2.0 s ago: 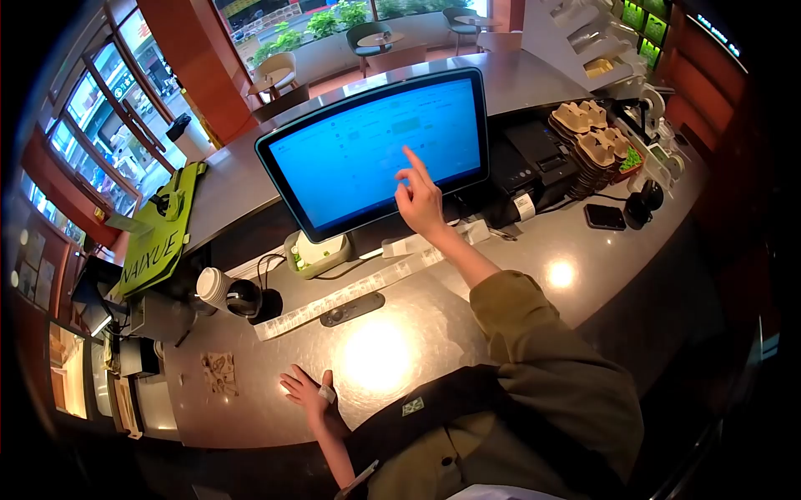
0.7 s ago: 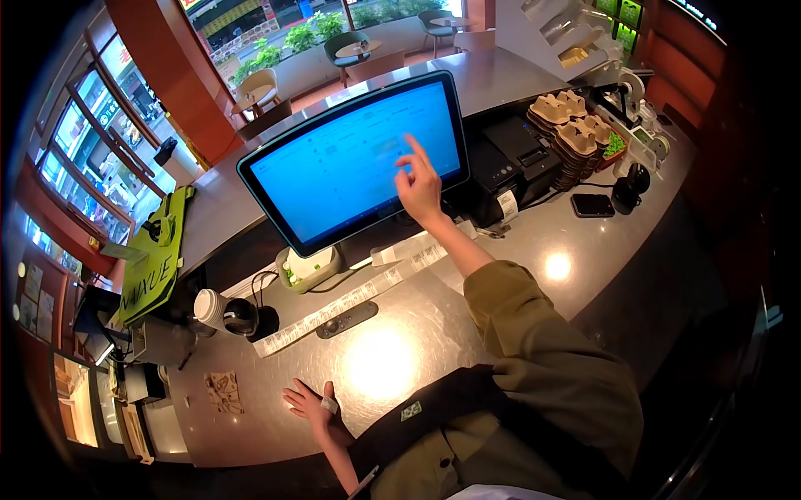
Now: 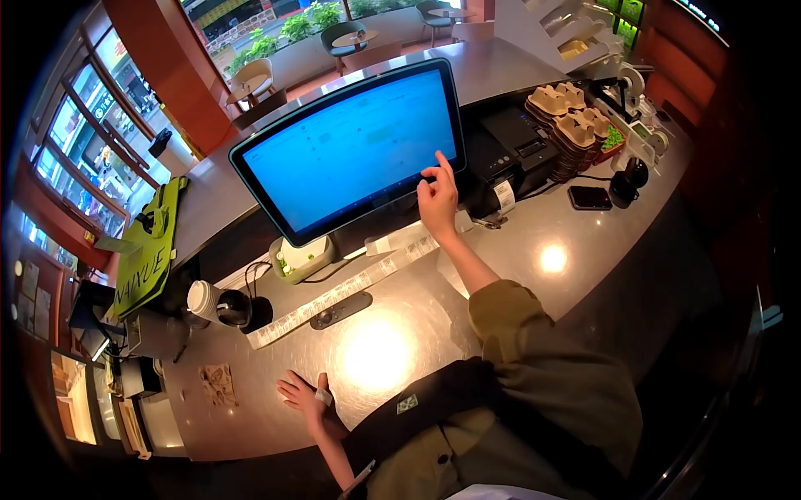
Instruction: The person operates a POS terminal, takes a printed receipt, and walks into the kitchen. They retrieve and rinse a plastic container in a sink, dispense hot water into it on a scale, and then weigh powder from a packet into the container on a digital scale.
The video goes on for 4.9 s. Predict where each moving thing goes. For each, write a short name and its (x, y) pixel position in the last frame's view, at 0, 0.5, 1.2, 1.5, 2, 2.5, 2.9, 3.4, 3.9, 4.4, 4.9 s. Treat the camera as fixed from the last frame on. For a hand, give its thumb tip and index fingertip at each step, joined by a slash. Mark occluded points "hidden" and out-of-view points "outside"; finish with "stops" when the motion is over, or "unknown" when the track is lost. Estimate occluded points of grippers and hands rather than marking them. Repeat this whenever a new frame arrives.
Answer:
right hand: (424, 183)/(426, 177) (387, 187)/(386, 183) (399, 163)/(399, 158) (413, 170)/(415, 165) (437, 185)/(437, 180) (358, 201)/(356, 200) (389, 182)/(387, 179) (399, 160)/(398, 156) (433, 189)/(434, 184) (373, 210)/(371, 206) (399, 187)/(396, 186)

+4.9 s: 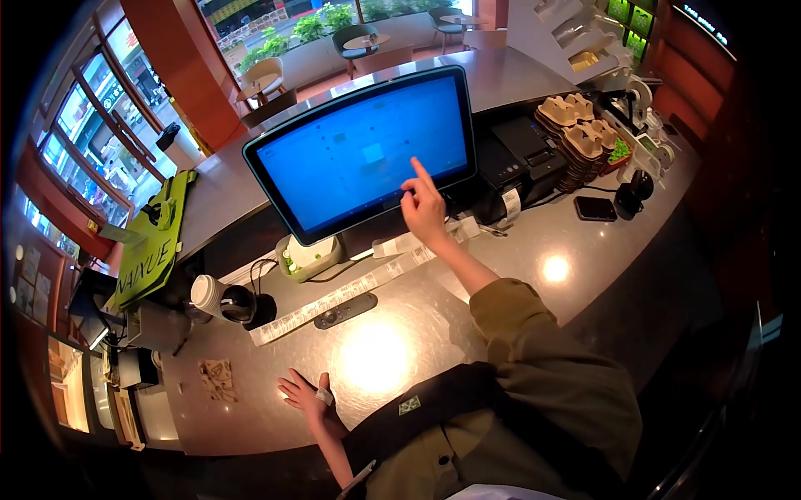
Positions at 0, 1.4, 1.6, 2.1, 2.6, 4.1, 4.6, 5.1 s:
small white printed label: hidden hidden hidden hidden hidden (312, 350) (338, 376) (338, 378)
right hand: (410, 191)/(408, 189) (451, 193)/(450, 188) (449, 190)/(449, 186) (430, 193)/(428, 188) (417, 200)/(414, 195) (398, 208)/(393, 205) (399, 188)/(395, 183) (465, 201)/(462, 185)

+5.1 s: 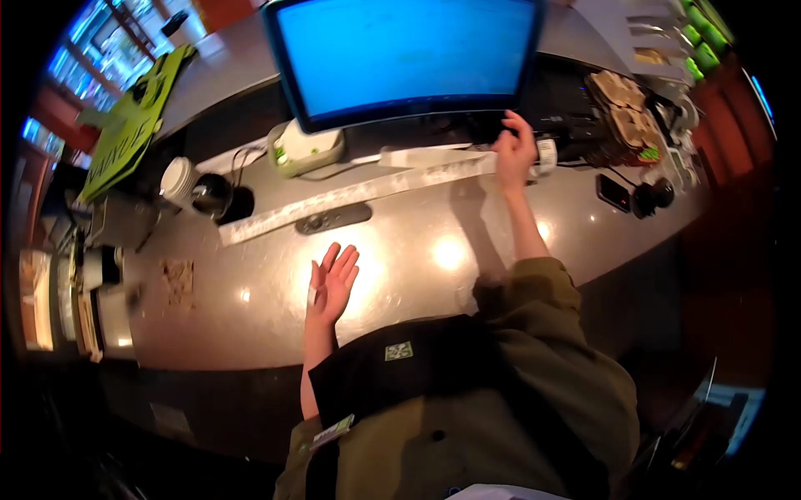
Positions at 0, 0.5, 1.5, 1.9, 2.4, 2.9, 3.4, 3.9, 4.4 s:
small white printed label: (312, 296) (339, 287) (356, 299) stops
short curled strip of printed labels: (547, 155) (547, 155) (547, 155) (547, 155) (548, 158) (549, 184) (562, 182) stops
left hand: (313, 261)/(338, 247) (338, 252)/(343, 245) (374, 276)/(363, 253) (376, 283)/(362, 252) stops
right hand: (506, 132)/(508, 114) (463, 186)/(458, 178) (458, 197)/(456, 193) (473, 191)/(470, 184) (560, 153)/(567, 150) (571, 208)/(577, 204) (421, 92)/(432, 84) (385, 55)/(392, 50) (394, 83)/(399, 79)

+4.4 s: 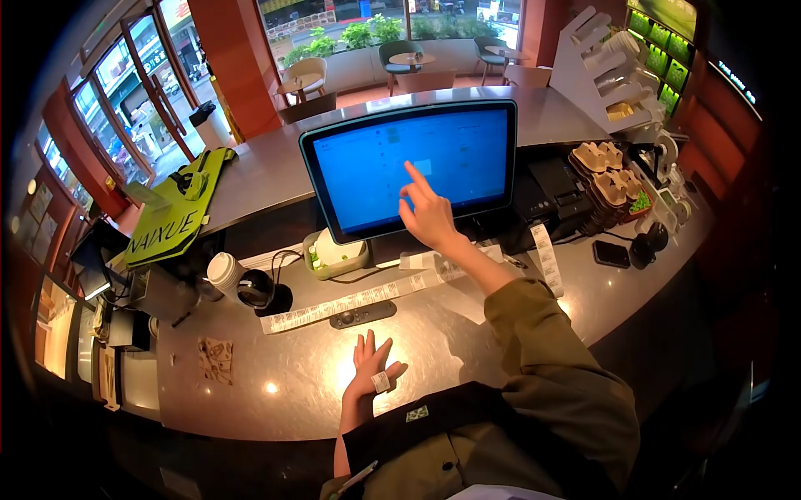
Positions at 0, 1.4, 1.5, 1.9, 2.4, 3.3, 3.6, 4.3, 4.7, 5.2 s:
left hand: (402, 368)/(389, 343) (388, 371)/(388, 343) (392, 366)/(389, 343) (400, 367)/(392, 347) (395, 366)/(375, 333) (397, 367)/(387, 338) (394, 363)/(379, 337) (396, 364)/(386, 337) stops
right hand: (406, 202)/(408, 199) (450, 182)/(452, 174) (446, 190)/(447, 182) (429, 205)/(429, 196) (430, 209)/(428, 203) (453, 192)/(454, 187) (463, 187)/(464, 182) (482, 218)/(482, 213) (442, 204)/(442, 193) (452, 187)/(454, 179)

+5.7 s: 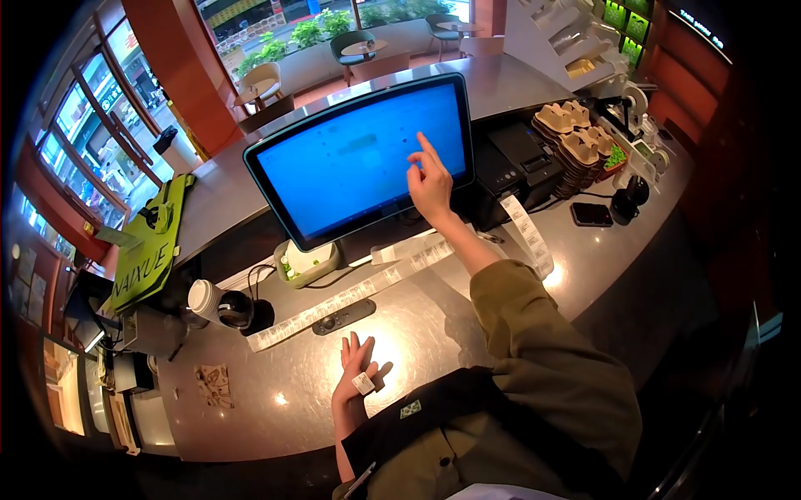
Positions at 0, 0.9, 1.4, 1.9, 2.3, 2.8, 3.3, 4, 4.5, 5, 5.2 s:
small white printed label: (363, 384) (363, 384) (364, 383) (362, 383) (362, 383) (363, 384) (365, 380) (433, 336) (470, 321) (485, 307) (498, 312)
left hand: (382, 366)/(370, 341) (384, 366)/(372, 340) (385, 365)/(373, 341) (386, 365)/(373, 342) (387, 365)/(373, 341) (384, 367)/(370, 339) (386, 363)/(374, 339) (444, 305)/(446, 299) (482, 287)/(488, 287) (492, 270)/(502, 269) (505, 272)/(510, 272)
right hand: (415, 167)/(415, 164) (448, 195)/(447, 191) (402, 180)/(398, 177) (420, 177)/(418, 174) (416, 170)/(414, 168) (448, 199)/(447, 196) (483, 256)/(481, 248) (516, 304)/(513, 301) (517, 317)/(513, 310) (514, 318)/(511, 312) (521, 313)/(513, 308)

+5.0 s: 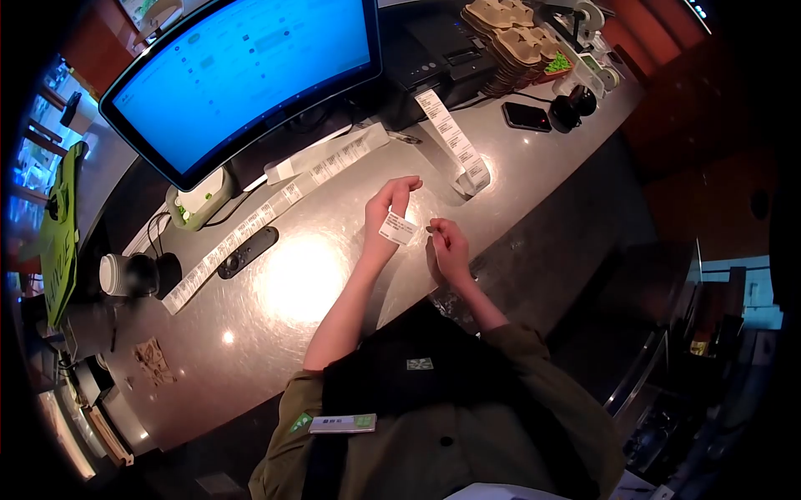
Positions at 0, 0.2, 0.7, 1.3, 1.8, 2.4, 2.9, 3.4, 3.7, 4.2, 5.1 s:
small white printed label: (398, 229) (415, 232) (580, 253) (648, 253) (608, 322) (674, 219) (686, 253) (694, 280) (705, 307) (689, 350) hidden
left hand: (403, 183)/(417, 180) (421, 185)/(428, 183) (586, 222)/(590, 214) (589, 241)/(582, 235) (657, 207)/(654, 206) (656, 179)/(655, 179) (699, 204)/(698, 204) (693, 236)/(692, 235) (707, 269)/(705, 268) (702, 324)/(702, 322) (671, 424)/(669, 424)
right hand: (437, 232)/(434, 225) (445, 231)/(435, 225) (580, 256)/(575, 251) (647, 259)/(645, 259) (605, 313)/(602, 318) (676, 220)/(673, 223) (690, 238)/(689, 244) (696, 278)/(692, 281) (706, 305)/(703, 308) (691, 349)/(687, 351) (662, 426)/(658, 429)

